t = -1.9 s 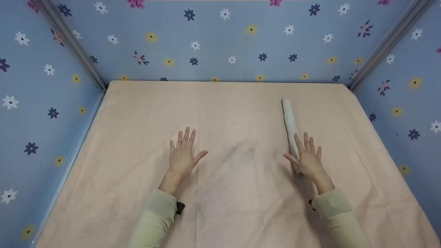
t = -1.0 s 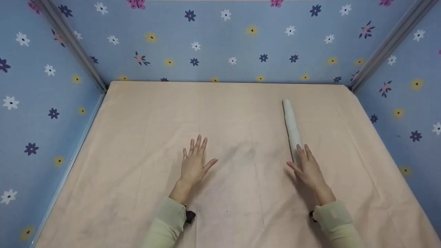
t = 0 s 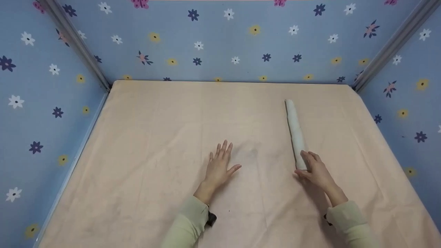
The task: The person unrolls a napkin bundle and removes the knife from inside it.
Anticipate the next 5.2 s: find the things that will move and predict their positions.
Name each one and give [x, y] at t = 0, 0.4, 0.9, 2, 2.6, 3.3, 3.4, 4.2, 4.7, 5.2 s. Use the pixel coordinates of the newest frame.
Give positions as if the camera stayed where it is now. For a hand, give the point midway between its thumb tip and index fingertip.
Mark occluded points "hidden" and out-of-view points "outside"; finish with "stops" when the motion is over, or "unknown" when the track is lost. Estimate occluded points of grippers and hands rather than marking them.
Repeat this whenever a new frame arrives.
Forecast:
right hand: [294, 158] [294, 159] [295, 158] [297, 157] [299, 156] [302, 157] [302, 157] [307, 157] [309, 158] [312, 159]

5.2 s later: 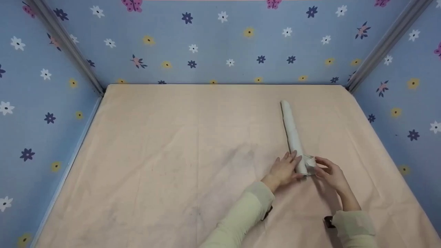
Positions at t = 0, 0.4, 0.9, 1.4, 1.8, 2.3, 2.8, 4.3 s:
right hand: [309, 159] [312, 158] [317, 158] [317, 157] [310, 160] [304, 164] [301, 165] [300, 165]

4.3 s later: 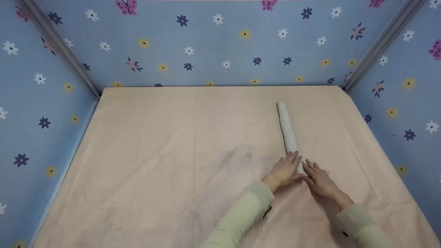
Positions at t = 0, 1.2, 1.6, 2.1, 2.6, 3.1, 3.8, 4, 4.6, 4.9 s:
pale green cloth napkin: [289, 140] [289, 140] [288, 140] [286, 140] [284, 141] [282, 143] [280, 142] stops

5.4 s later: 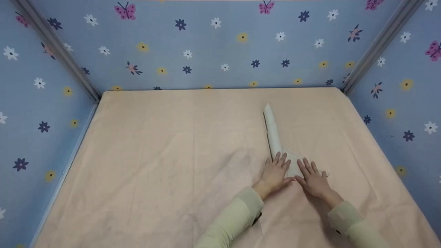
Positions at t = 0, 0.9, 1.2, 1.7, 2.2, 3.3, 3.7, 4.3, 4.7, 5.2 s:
left hand: [287, 166] [282, 166] [280, 166] [278, 166] [275, 165] [270, 166] [267, 165] [264, 165] [265, 164] [270, 161]

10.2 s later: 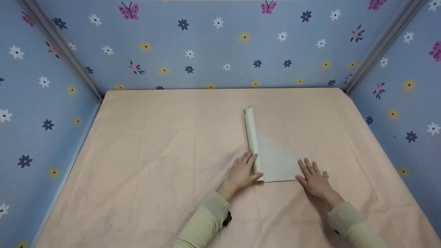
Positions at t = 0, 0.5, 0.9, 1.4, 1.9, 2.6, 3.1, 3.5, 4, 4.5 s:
left hand: [254, 160] [252, 160] [253, 159] [261, 158] [265, 161] [261, 162] [258, 162] unknown

